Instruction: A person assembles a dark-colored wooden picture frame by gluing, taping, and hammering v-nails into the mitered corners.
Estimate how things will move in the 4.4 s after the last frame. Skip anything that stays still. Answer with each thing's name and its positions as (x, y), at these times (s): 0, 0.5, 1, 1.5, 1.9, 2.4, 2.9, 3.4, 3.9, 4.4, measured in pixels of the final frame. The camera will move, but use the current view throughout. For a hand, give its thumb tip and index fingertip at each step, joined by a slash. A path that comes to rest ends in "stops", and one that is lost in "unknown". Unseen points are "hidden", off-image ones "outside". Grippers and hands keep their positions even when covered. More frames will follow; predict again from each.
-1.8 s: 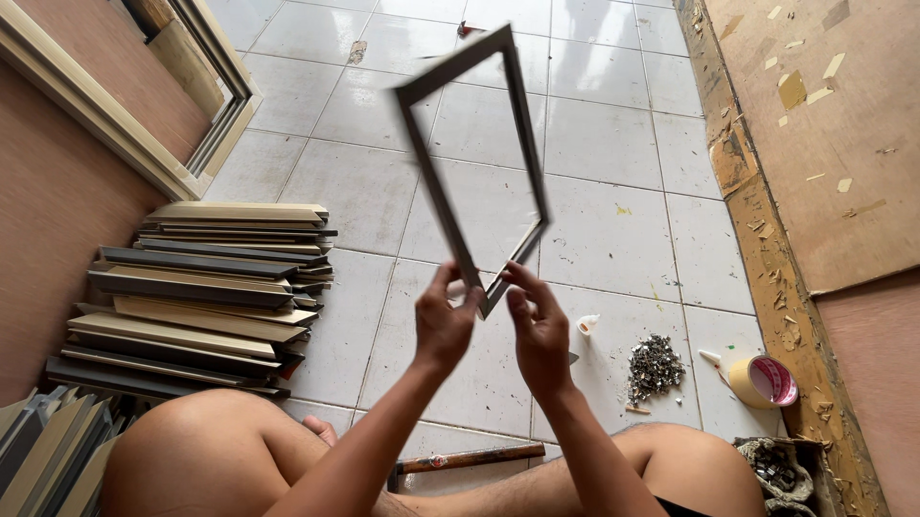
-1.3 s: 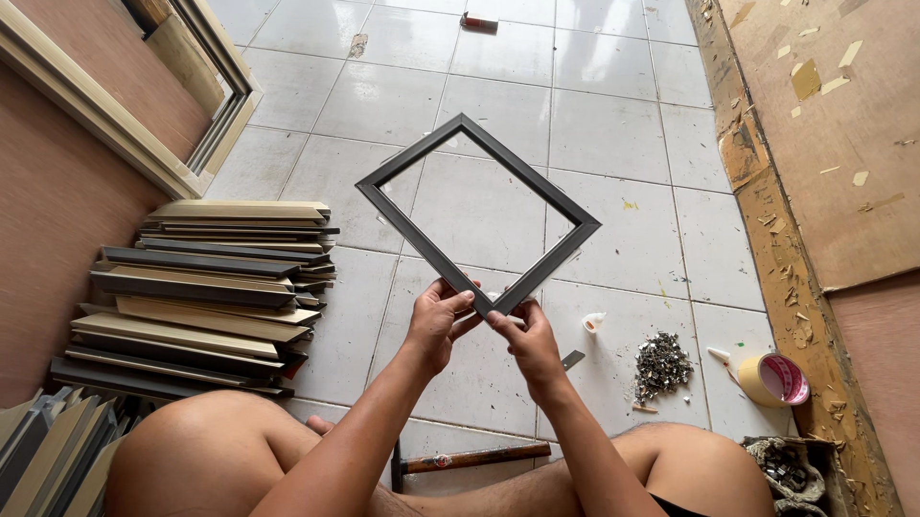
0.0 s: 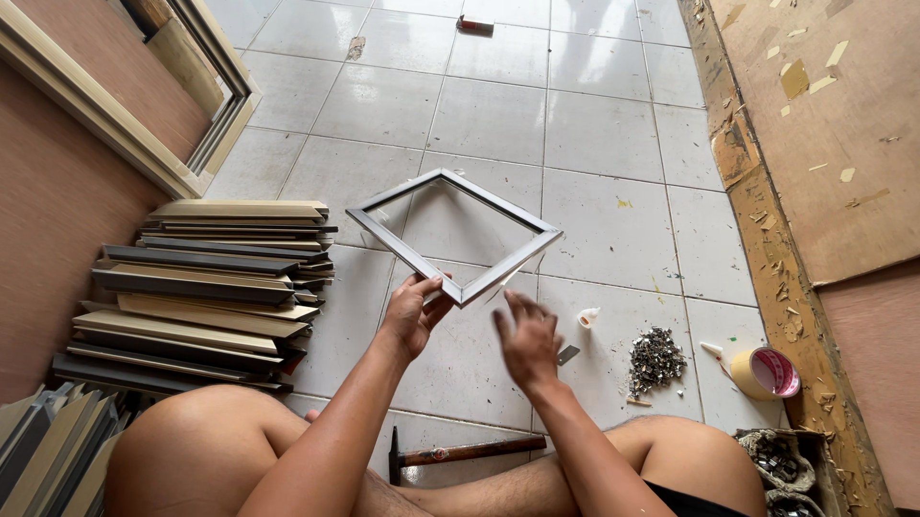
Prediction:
dark wooden picture frame: (453, 234) (437, 223) (438, 230) (449, 244) (455, 237) (455, 228) (457, 242) stops
left hand: (443, 277)/(438, 271) (417, 267)/(412, 264) (430, 280)/(420, 278) (448, 299)/(439, 295) (457, 291)/(450, 285) (488, 363)/(476, 320) (434, 281)/(435, 288) (474, 352)/(480, 354) (576, 361)/(575, 373) (619, 395)/(628, 371)
right hand: (493, 307)/(505, 293) (453, 356)/(461, 331) (397, 371)/(410, 337) (529, 328)/(552, 304) (496, 293)/(488, 303) (507, 281)/(499, 300) (492, 300)/(490, 319) (493, 321)/(489, 325) (675, 338)/(670, 346) (659, 355)/(652, 351)

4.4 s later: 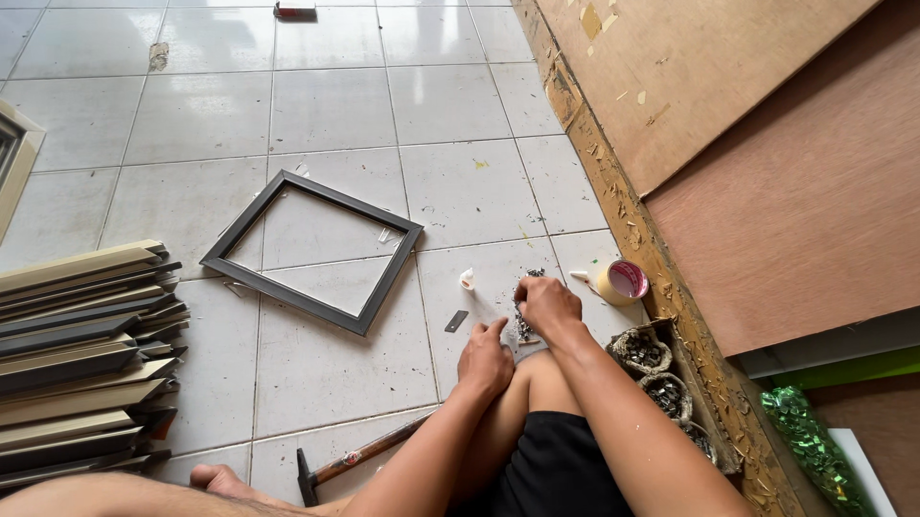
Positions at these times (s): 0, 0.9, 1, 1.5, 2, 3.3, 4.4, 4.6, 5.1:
small wooden-handled hammer: (359, 455) (359, 455) (359, 455) (359, 455) (359, 455) (359, 455) (359, 455) (359, 455) (349, 374)
small metal v-nail: hidden hidden hidden hidden hidden (398, 278) (351, 327) stops
left hand: (501, 347)/(506, 322) (524, 298)/(519, 296) (521, 297)/(516, 295) (515, 324)/(511, 313) (516, 325)/(513, 307) (373, 346)/(372, 313) (333, 374)/(340, 355) (326, 376)/(336, 375) (323, 369)/(338, 341)
right hand: (524, 300)/(519, 298) (545, 276)/(541, 270) (544, 271)/(540, 265) (515, 269)/(513, 272) (514, 273)/(512, 275) (399, 287)/(393, 274) (352, 325)/(356, 321) (333, 444)/(341, 421) (362, 384)/(358, 370)

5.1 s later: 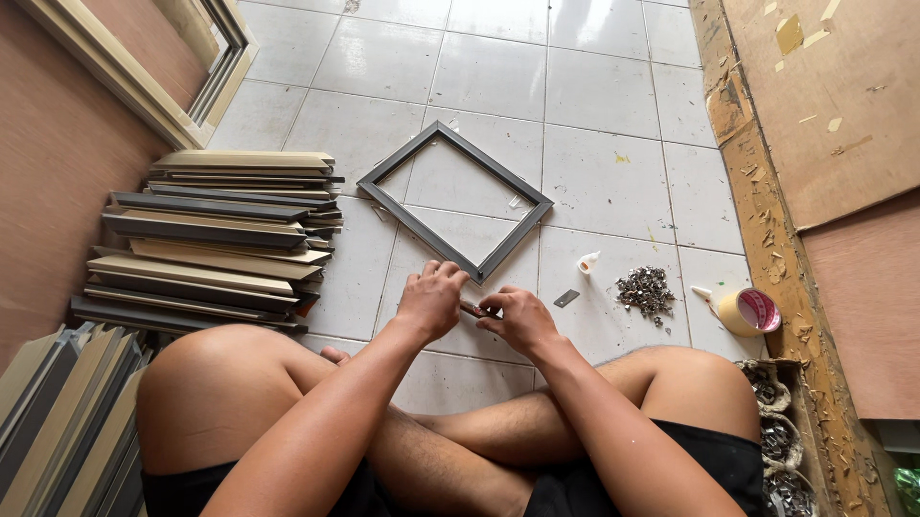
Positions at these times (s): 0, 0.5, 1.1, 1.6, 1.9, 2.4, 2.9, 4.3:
small wooden-handled hammer: (473, 310) (503, 323) (503, 323) (503, 323) (503, 323) (503, 323) (503, 323) (524, 277)
left hand: (450, 300)/(467, 280) (457, 312)/(474, 280) (459, 316)/(484, 283) (459, 318)/(485, 284) (458, 318)/(484, 284) (462, 320)/(484, 284) stops
right hand: (482, 323)/(480, 310) (486, 272)/(483, 267) (487, 268)/(486, 263) (495, 267)/(493, 263) (490, 269)/(486, 265) (491, 270)/(486, 262) (489, 271)/(483, 261) (519, 283)/(510, 245)

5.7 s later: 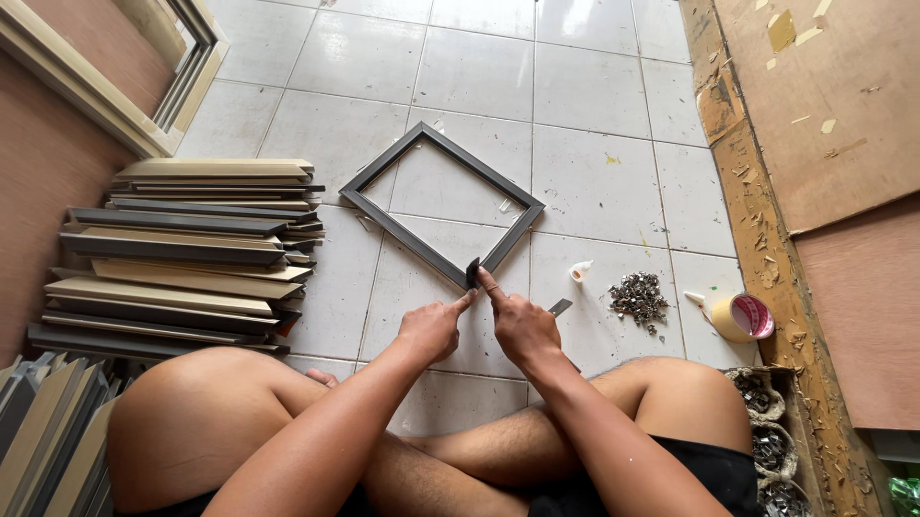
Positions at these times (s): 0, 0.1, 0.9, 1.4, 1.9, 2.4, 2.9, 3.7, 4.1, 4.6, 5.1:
small wooden-handled hammer: (503, 304) (506, 297) (499, 361) stops
small metal v-nail: hidden hidden hidden hidden (492, 298) (468, 280) stops
left hand: (453, 331)/(471, 294) (454, 330)/(473, 293) (490, 332)/(506, 297) (477, 325)/(495, 295) (452, 319)/(462, 286) (449, 324)/(461, 285) (449, 326)/(462, 286) (439, 324)/(453, 286) stops
right hand: (497, 302)/(481, 271) (495, 299)/(485, 261) (620, 283)/(614, 276) (611, 288)/(610, 288) (491, 298)/(492, 298) (471, 281)/(469, 278) stops

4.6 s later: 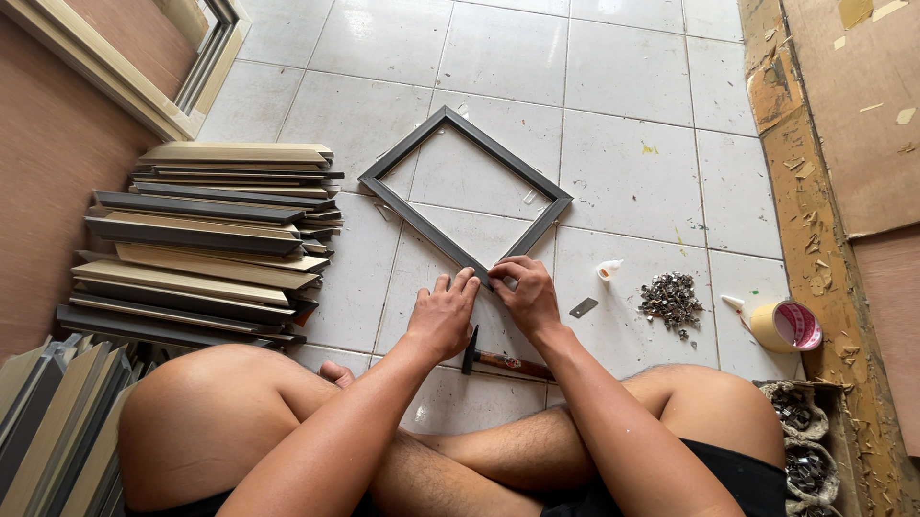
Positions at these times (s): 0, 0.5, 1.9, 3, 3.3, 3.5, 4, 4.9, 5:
small wooden-handled hammer: (515, 366) (515, 366) (537, 338) (528, 314) (529, 312) (535, 296) (528, 303) (523, 381) (523, 381)
left hand: (459, 323)/(475, 283) (459, 323)/(476, 285) (454, 318)/(468, 273) (452, 319)/(479, 278) (450, 319)/(478, 279) (451, 320)/(478, 279) (450, 318)/(477, 279) (484, 302)/(473, 282) (475, 295)/(471, 279)
right hand: (491, 280)/(487, 275) (494, 281)/(490, 276) (502, 324)/(497, 307) (515, 301)/(503, 270) (515, 303)/(506, 269) (520, 291)/(518, 254) (516, 291)/(508, 258) (526, 290)/(516, 293) (539, 280)/(527, 285)

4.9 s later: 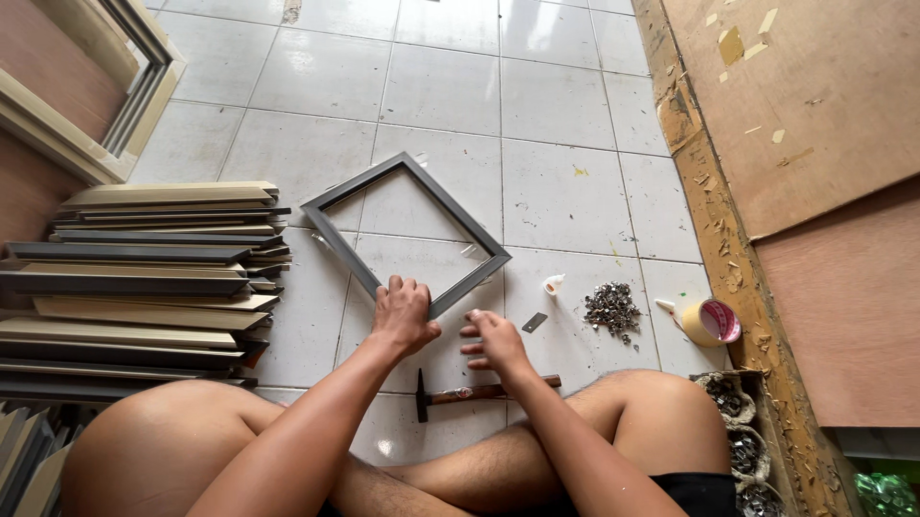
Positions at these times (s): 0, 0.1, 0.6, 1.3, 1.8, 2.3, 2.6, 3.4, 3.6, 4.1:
dark wooden picture frame: (405, 234) (419, 234) (436, 231) (423, 235) (417, 225) (422, 231) stops
left hand: (435, 326)/(423, 307) (426, 320)/(420, 304) (433, 286)/(404, 295) (412, 284)/(412, 292) (384, 267)/(393, 282) (407, 291)/(396, 292) (432, 314)/(438, 337) (472, 352)/(494, 308) (468, 351)/(489, 306) (464, 347)/(487, 302)
right hand: (473, 311)/(466, 314) (484, 300)/(475, 306) (478, 291)/(471, 302) (463, 291)/(463, 290) (397, 365)/(400, 328) (450, 300)/(449, 293) (443, 303)/(438, 322) (591, 304)/(589, 297) stops

